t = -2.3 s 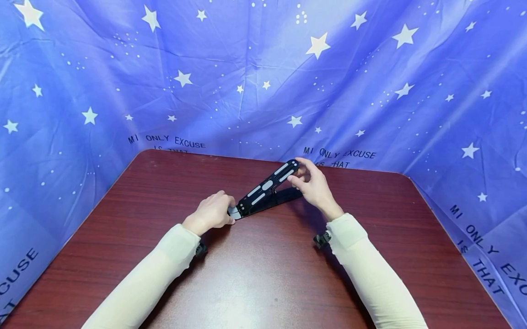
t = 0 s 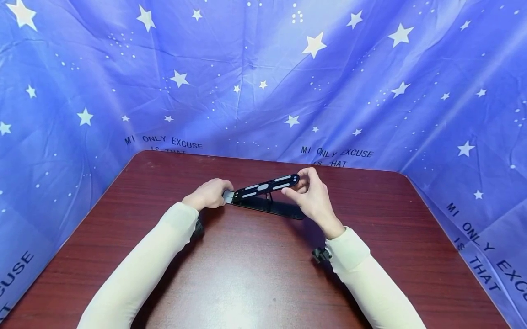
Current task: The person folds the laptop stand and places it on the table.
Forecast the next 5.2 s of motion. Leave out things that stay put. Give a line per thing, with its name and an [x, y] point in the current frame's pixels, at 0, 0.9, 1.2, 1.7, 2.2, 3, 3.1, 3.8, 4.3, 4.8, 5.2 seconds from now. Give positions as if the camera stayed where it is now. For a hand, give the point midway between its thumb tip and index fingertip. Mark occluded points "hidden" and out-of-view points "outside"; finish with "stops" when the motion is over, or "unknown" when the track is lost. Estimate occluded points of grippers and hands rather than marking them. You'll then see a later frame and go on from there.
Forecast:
left hand: [231, 196] [227, 196] [229, 194] [230, 190] [232, 186] [234, 188] [235, 189] [237, 188] [243, 186] [251, 185] [255, 185]
right hand: [295, 183] [298, 182] [298, 183] [295, 190] [290, 196] [290, 196] [291, 195] [289, 196] [285, 201] [280, 204] [277, 205]

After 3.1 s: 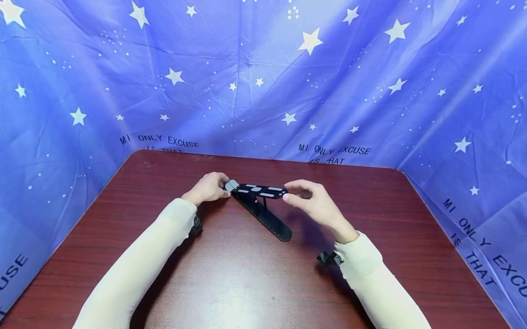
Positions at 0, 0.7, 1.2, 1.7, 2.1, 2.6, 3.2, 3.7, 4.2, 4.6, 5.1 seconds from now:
left hand: [232, 188] [234, 187] [240, 185] [248, 184] [252, 183] [257, 182] [260, 183] [260, 182] [255, 192] [257, 202] [260, 206]
right hand: [288, 193] [287, 195] [282, 199] [277, 203] [274, 203] [273, 204] [274, 204] [277, 204] [280, 210] stops

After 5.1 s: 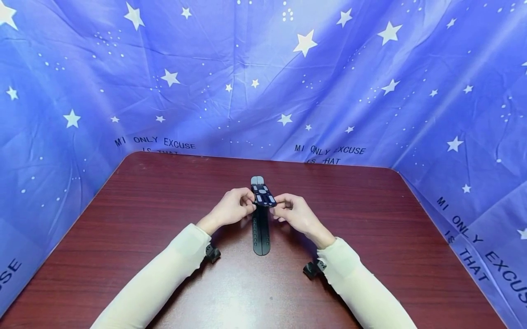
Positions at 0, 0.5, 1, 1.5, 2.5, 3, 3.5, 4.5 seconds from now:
right hand: [275, 209] [273, 206] [272, 207] [272, 207] [275, 201] stops

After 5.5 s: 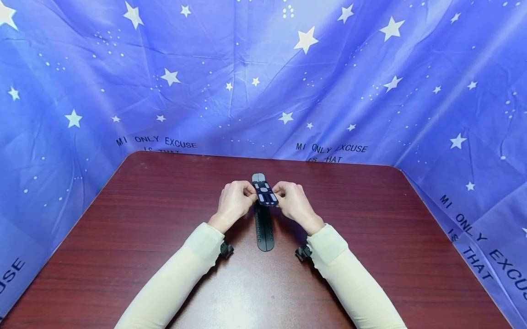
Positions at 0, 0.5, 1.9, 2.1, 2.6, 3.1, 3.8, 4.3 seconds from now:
black folding laptop stand: [263, 200] [264, 201] [263, 206] [263, 207] [262, 209] stops
left hand: [259, 197] [259, 195] [259, 203] [258, 204] [258, 206] [258, 208] [257, 213] [256, 213]
right hand: [276, 196] [276, 196] [274, 205] [274, 206] [273, 210] [275, 211] [273, 216] [273, 217]

